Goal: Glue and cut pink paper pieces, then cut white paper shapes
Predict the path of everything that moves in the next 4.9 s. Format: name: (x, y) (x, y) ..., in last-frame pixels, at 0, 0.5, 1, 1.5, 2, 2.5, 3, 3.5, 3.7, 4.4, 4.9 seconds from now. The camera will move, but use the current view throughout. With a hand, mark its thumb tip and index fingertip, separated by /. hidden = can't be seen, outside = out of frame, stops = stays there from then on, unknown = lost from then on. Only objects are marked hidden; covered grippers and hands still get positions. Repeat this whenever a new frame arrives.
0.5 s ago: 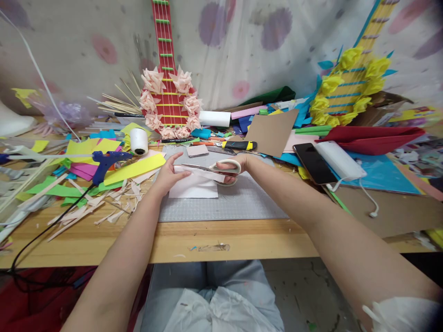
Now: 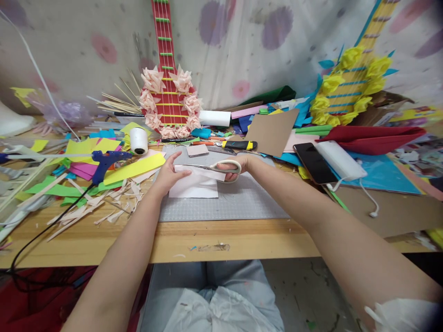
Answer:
white-handled scissors: (211, 168) (213, 168) (208, 167) (208, 167) (234, 150) (206, 151) (209, 152) (212, 153) (214, 154) (224, 154) (201, 157)
left hand: (192, 171)/(182, 152) (193, 174)/(180, 151) (195, 172)/(173, 149) (196, 172)/(173, 150) (188, 165)/(167, 146) (189, 165)/(170, 144) (188, 165)/(175, 141) (190, 162)/(178, 141) (191, 162)/(183, 144) (188, 171)/(185, 160) (190, 171)/(186, 159)
right hand: (218, 166)/(224, 175) (218, 163)/(227, 177) (210, 164)/(221, 177) (210, 166)/(216, 172) (226, 164)/(233, 159) (204, 165)/(206, 156) (205, 167)/(208, 155) (212, 169)/(215, 163) (213, 171)/(218, 166) (220, 170)/(225, 164) (202, 176)/(203, 164)

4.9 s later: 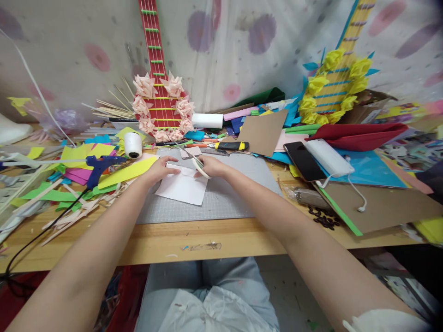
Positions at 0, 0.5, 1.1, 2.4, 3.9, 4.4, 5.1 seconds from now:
white-handled scissors: (194, 160) (195, 161) (205, 161) (201, 158) (206, 160) stops
right hand: (195, 177)/(196, 166) (197, 177)/(197, 169) (205, 176)/(208, 168) (206, 174)/(204, 165) (207, 176)/(209, 170) stops

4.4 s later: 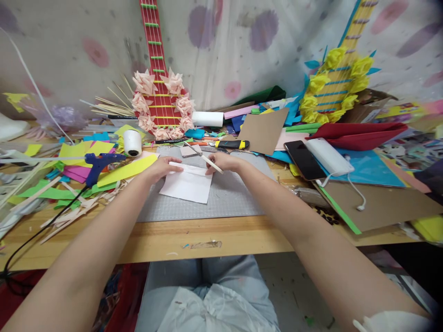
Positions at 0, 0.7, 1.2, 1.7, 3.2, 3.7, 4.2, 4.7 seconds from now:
white-handled scissors: (205, 158) (207, 157) (206, 158) (210, 155) hidden (212, 142) (214, 136) (205, 143)
white paper sheet: (187, 183) (189, 183) (191, 183) (194, 182) (193, 164) (200, 165) (197, 162) (188, 164)
left hand: (186, 171)/(183, 162) (185, 172)/(184, 165) (197, 172)/(200, 166) (199, 168)/(198, 167) (185, 157)/(188, 154) (188, 162)/(188, 161) (185, 161)/(188, 158) (183, 163)/(185, 160)

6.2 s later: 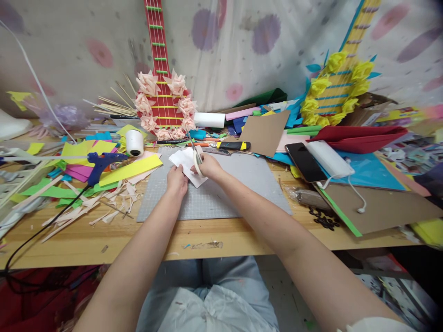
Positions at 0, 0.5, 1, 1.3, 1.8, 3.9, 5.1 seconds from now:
white-handled scissors: (195, 154) (220, 154) (214, 159) (210, 155) (211, 154) hidden (217, 152)
white paper sheet: (187, 164) (182, 158) (181, 156) (182, 155) (182, 159) (184, 160) (188, 160)
left hand: (182, 165)/(183, 159) (176, 159)/(175, 151) (175, 157)/(174, 149) (176, 158)/(174, 149) (170, 158)/(171, 154) (169, 160)/(166, 153) (166, 154)/(174, 150)
right hand: (191, 171)/(196, 162) (201, 167)/(211, 168) (196, 166)/(202, 167) (194, 168)/(200, 165) (197, 169)/(204, 162) unknown

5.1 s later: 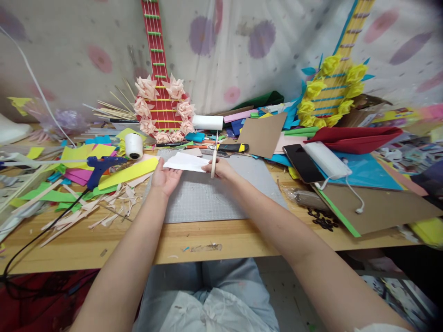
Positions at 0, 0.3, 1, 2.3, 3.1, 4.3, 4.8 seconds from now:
white-handled scissors: (215, 154) (214, 154) (224, 161) (220, 173) stops
left hand: (165, 157)/(173, 153) (188, 168)/(189, 165) (190, 170)/(186, 164) stops
right hand: (201, 169)/(208, 163) (201, 170)/(206, 164) (220, 169)/(225, 173) (224, 175)/(224, 185) (224, 176)/(226, 184) (224, 178)/(230, 179) (224, 178)/(230, 179)

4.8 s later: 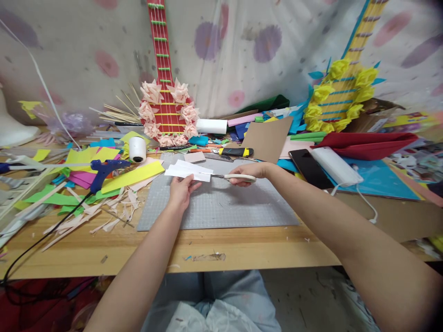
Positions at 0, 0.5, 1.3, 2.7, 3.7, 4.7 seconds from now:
white-handled scissors: (226, 176) (221, 178) (219, 177) (215, 177) (212, 176) (211, 176)
right hand: (229, 184)/(235, 184) (226, 180)/(229, 190) (222, 182)/(230, 186) (217, 183)/(222, 188) (215, 184)/(224, 184) (212, 185)/(222, 185)

